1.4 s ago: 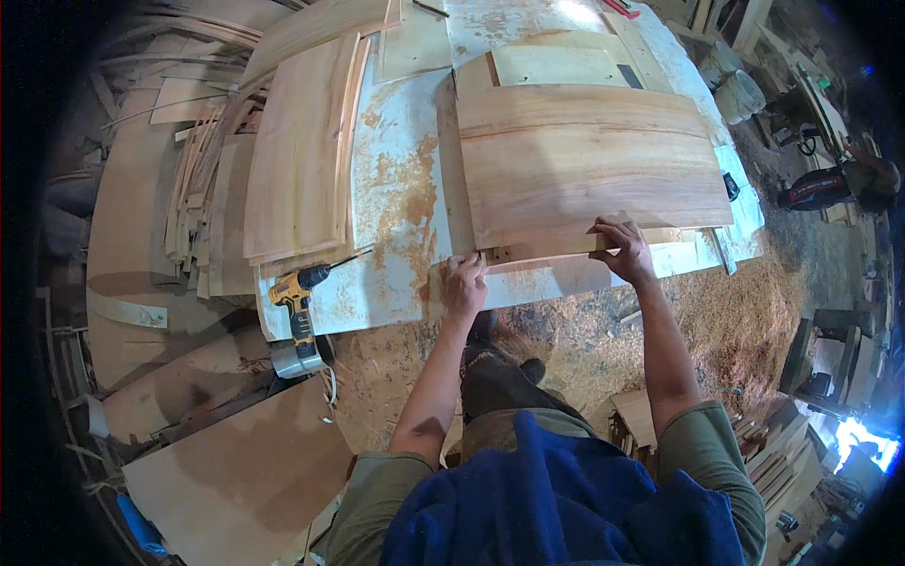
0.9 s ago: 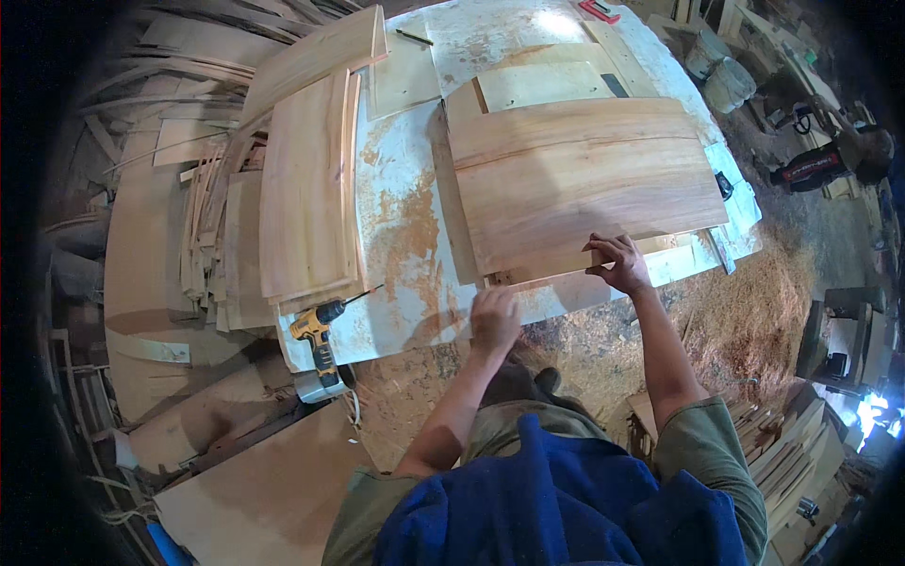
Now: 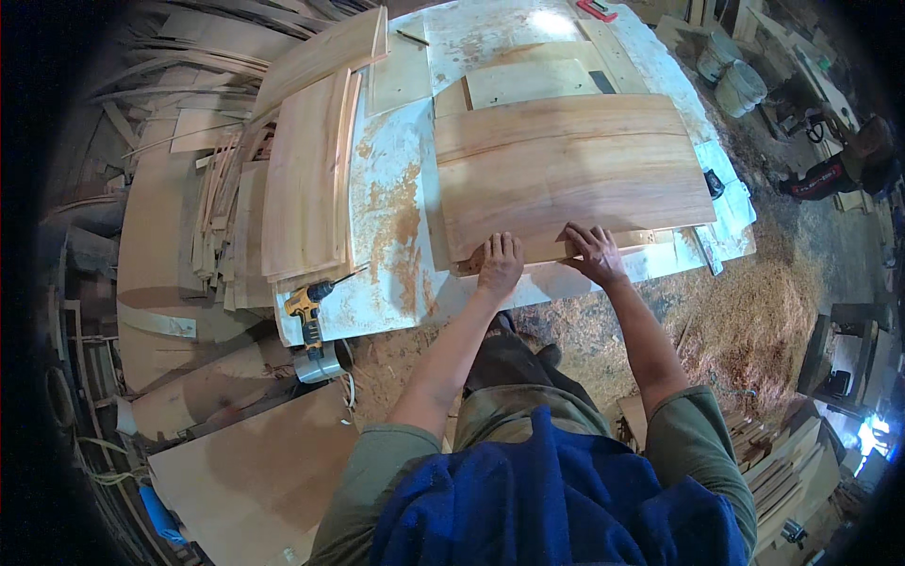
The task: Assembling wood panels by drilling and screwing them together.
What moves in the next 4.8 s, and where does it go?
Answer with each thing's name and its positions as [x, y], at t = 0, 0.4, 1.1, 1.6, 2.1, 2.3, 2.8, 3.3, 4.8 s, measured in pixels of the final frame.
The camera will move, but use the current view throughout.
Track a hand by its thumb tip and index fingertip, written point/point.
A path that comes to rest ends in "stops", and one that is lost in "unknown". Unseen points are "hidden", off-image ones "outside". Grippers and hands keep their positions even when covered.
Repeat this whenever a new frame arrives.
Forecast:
wide glued wood panel: [571, 173] [570, 168] [567, 157] [565, 149] [562, 139] [563, 133] [560, 127] [558, 118] [546, 85]
wooden jig with narrow edge strip: [544, 255] [545, 250] [546, 239] [544, 228] [542, 217] [544, 210] [541, 202] [542, 191] [533, 150]
left hand: [512, 259]/[513, 238] [513, 259]/[511, 239] [513, 241]/[509, 226] [511, 232]/[509, 216] [508, 223]/[506, 207] [507, 215]/[506, 200] [505, 209]/[505, 191] [505, 199]/[504, 182] [497, 159]/[496, 141]
right hand: [567, 261]/[568, 230] [567, 262]/[567, 229] [568, 248]/[568, 216] [564, 238]/[564, 206] [562, 227]/[561, 197] [562, 221]/[561, 191] [563, 212]/[560, 182] [561, 199]/[557, 171] [551, 158]/[548, 130]

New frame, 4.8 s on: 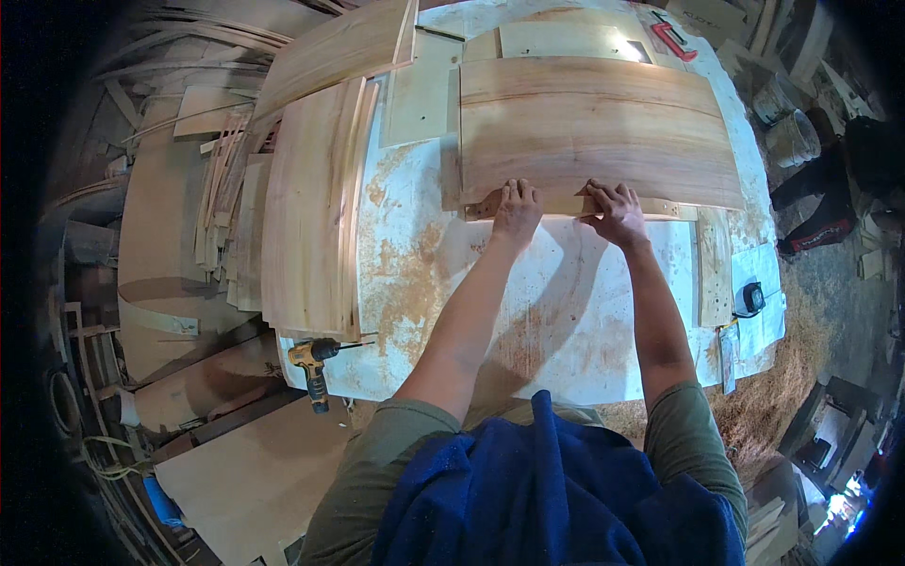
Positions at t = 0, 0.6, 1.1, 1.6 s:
wide glued wood panel: [597, 129] [594, 109] [590, 93] [587, 82]
wooden jig with narrow edge strip: [568, 207] [566, 183] [567, 161] [565, 145]
left hand: [526, 209]/[528, 188] [528, 189]/[529, 167] [527, 168]/[529, 147] [528, 151]/[529, 132]
right hand: [587, 219]/[590, 188] [589, 197]/[589, 165] [586, 175]/[585, 146] [585, 157]/[582, 130]

